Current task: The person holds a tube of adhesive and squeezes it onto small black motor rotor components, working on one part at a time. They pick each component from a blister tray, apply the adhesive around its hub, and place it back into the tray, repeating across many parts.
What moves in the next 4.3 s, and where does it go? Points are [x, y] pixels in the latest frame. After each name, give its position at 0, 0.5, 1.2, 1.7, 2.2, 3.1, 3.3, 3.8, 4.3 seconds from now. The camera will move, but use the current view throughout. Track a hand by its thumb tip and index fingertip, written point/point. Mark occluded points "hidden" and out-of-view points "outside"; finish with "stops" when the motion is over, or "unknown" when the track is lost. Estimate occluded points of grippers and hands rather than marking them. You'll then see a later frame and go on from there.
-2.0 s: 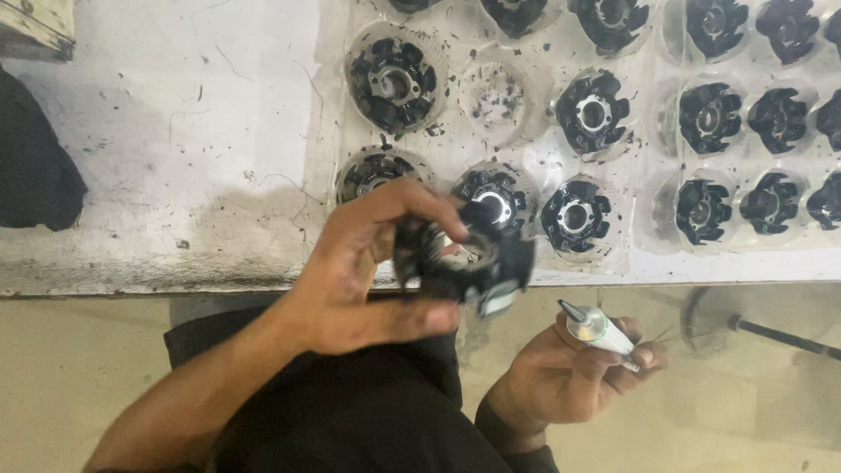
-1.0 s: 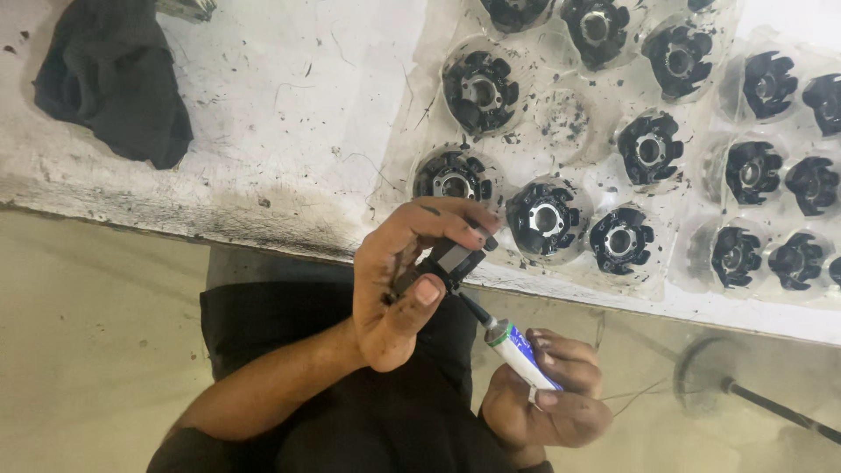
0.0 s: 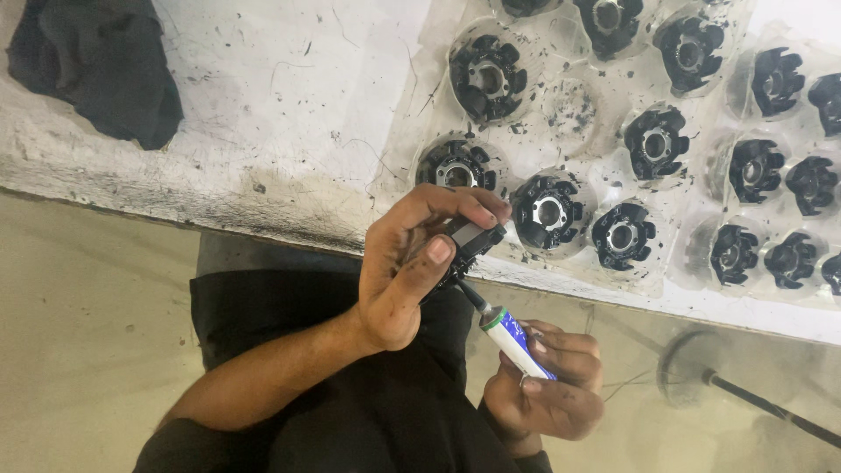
white and blue adhesive tube: [511, 340] [520, 339] [520, 344] [560, 355] [585, 368] [683, 377] [647, 320] [551, 307] [524, 356]
black rotor with metal hub: [460, 247] [438, 247] [441, 254] [453, 242] [568, 102] [574, 116] stops
black rotor with metal hub: [623, 235] [623, 235] [623, 235] [623, 235] [623, 235] [636, 310] [591, 340] [530, 252] [476, 276]
left hand: [443, 241]/[478, 228] [395, 222]/[439, 191] [396, 224]/[445, 205] [400, 195]/[462, 190] [602, 69]/[586, 64] [633, 348]/[616, 299] [584, 406]/[566, 337] [473, 252]/[527, 191] [479, 290]/[502, 252]
right hand: [502, 341]/[540, 376] [518, 348]/[556, 380] [510, 349]/[549, 386] [576, 372]/[597, 393] [593, 386]/[620, 409] [695, 405]/[713, 401] [660, 354]/[669, 332] [570, 329]/[590, 313] [519, 359]/[559, 394]

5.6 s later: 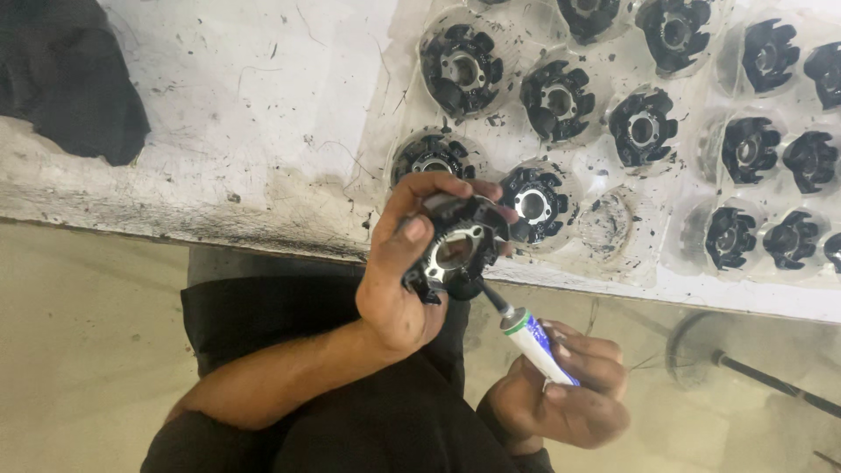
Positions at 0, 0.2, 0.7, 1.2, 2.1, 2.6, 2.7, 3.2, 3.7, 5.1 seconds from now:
white and blue adhesive tube: [532, 342] [541, 345] [530, 338] [635, 381] [635, 384] [577, 339] [548, 335] [523, 343] [518, 339] [533, 340]
black rotor with metal hub: [455, 248] [459, 250] [454, 247] [525, 220] [612, 235] stops
black rotor with metal hub: [643, 127] [643, 127] [643, 127] [643, 127] [648, 159] [523, 240] [476, 220] [460, 262] [472, 256] [457, 249]
left hand: [417, 223]/[458, 189] [410, 219]/[462, 192] [405, 212]/[458, 195] [500, 170]/[534, 170] [661, 195]/[647, 145] [507, 293]/[508, 166] [442, 246]/[481, 154] [466, 276]/[492, 231] [482, 266]/[505, 233] [409, 213]/[462, 197]
right hand: [536, 338]/[569, 382] [549, 340]/[577, 386] [523, 341]/[558, 377] [638, 390]/[663, 420] [644, 398]/[656, 418] [576, 355]/[610, 368] [547, 346]/[586, 369] [522, 340]/[558, 382] [511, 335]/[546, 375] [529, 337]/[562, 380]

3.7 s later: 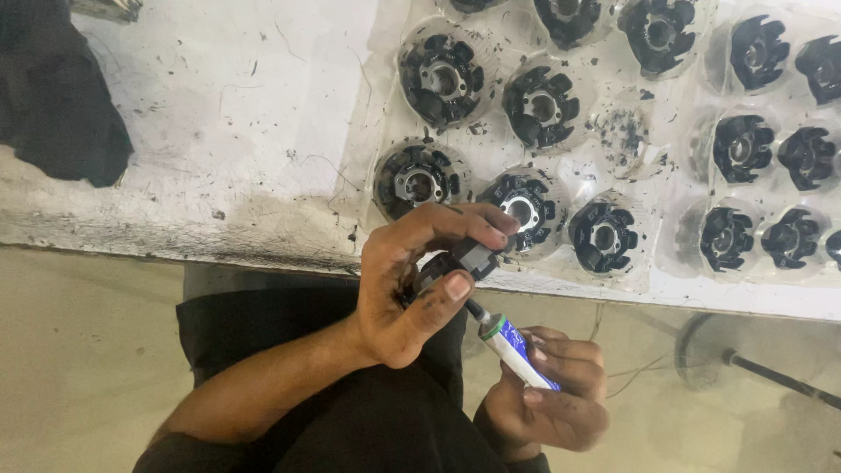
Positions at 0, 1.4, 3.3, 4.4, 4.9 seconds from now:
white and blue adhesive tube: [510, 348] [525, 349] [547, 346] [494, 344] [475, 346]
black rotor with metal hub: [453, 267] [443, 259] [631, 133] stops
black rotor with metal hub: [476, 3] hidden outside [366, 284] [361, 270]
left hand: [462, 278]/[487, 242] [393, 224]/[447, 206] [493, 16]/outside [376, 295]/[410, 245] [377, 283]/[410, 243]
right hand: [503, 344]/[539, 384] [520, 346]/[556, 389] [556, 361]/[588, 383] [492, 348]/[539, 377] [468, 339]/[499, 378]

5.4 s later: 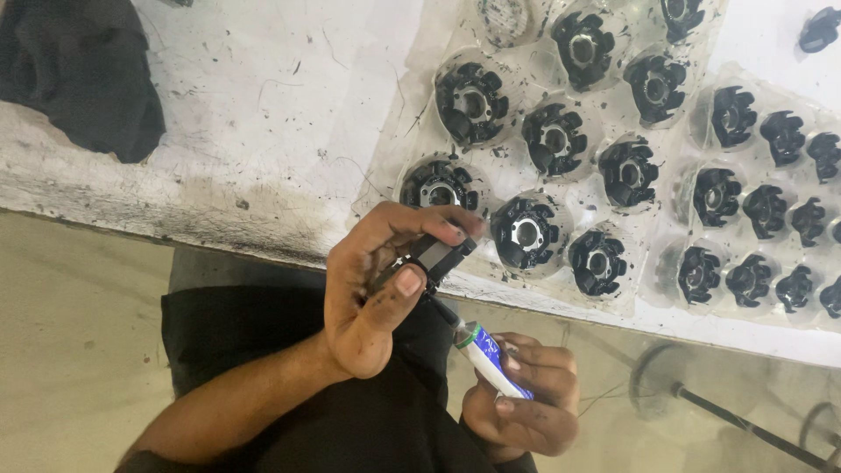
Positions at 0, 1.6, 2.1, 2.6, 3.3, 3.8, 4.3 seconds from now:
white and blue adhesive tube: [486, 359] [538, 354] [525, 347] [543, 357] [557, 319] [538, 315] [480, 304]
black rotor with metal hub: [423, 263] [439, 217] [479, 113] [509, 36] stops
black rotor with metal hub: hidden hidden hidden hidden [477, 307] [442, 306] [409, 243]
left hand: [416, 275]/[444, 243] [380, 165]/[447, 167] unknown
right hand: [477, 349]/[511, 390] [529, 389]/[570, 389] [525, 358]/[557, 381] [547, 365]/[572, 389] [565, 338]/[587, 334] [531, 323]/[554, 327] [483, 319]/[519, 329]

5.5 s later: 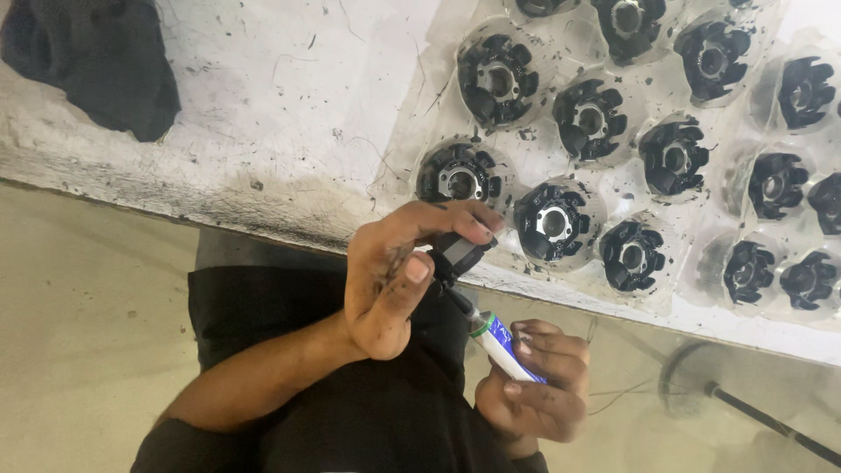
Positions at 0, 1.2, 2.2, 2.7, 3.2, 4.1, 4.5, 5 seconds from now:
white and blue adhesive tube: [501, 346] [517, 346] [536, 320] [489, 293] [482, 288] [563, 318] [514, 333] [506, 340]
black rotor with metal hub: [449, 258] [440, 257] [466, 139] hidden hidden hidden hidden hidden
black rotor with metal hub: [627, 18] [627, 18] [627, 18] [627, 18] [637, 31] [526, 220] [490, 224] [475, 245]
left hand: [417, 260]/[469, 242] [388, 214]/[451, 201] [415, 75]/[484, 81] unknown
right hand: [492, 342]/[518, 381] [510, 363]/[536, 384] [531, 322]/[552, 353] [477, 301]/[499, 318] [470, 297]/[493, 316] [560, 332]/[588, 344] [513, 331]/[549, 367] [501, 338]/[525, 373]

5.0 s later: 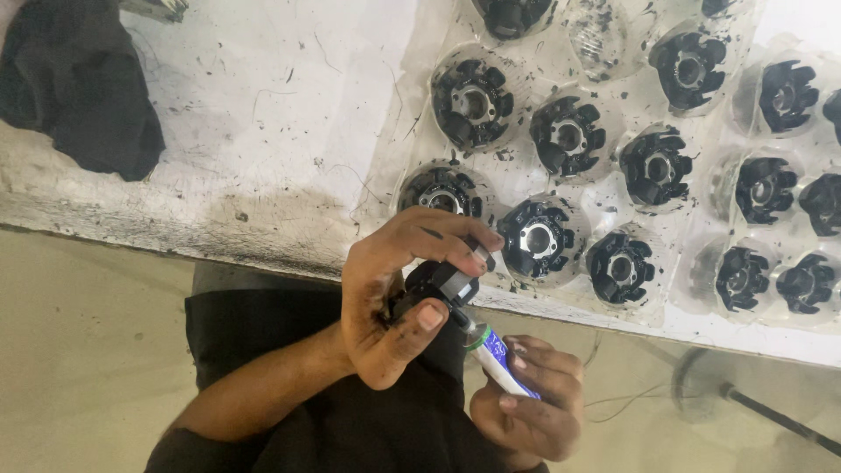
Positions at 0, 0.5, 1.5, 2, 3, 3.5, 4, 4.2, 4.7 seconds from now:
white and blue adhesive tube: [497, 359] [498, 358] [510, 353] [512, 351] [513, 300] [504, 298] [504, 295] [511, 302] [517, 337]
black rotor with metal hub: [438, 282] [447, 272] [437, 274] [434, 272] [614, 29] [609, 37] stops
black rotor with metal hub: hidden hidden hidden hidden hidden hidden hidden [562, 125] [417, 242]
left hand: [437, 305]/[461, 270] [435, 283]/[467, 256] [380, 243]/[437, 210] [380, 235]/[437, 214] outside/[590, 2] unknown
right hand: [492, 357]/[517, 392] [495, 360]/[515, 388] [506, 347]/[529, 387] [504, 344]/[528, 386] [507, 303]/[517, 326] [497, 311]/[507, 326] [498, 304]/[501, 321] [504, 306]/[515, 329] [521, 354]/[555, 374]

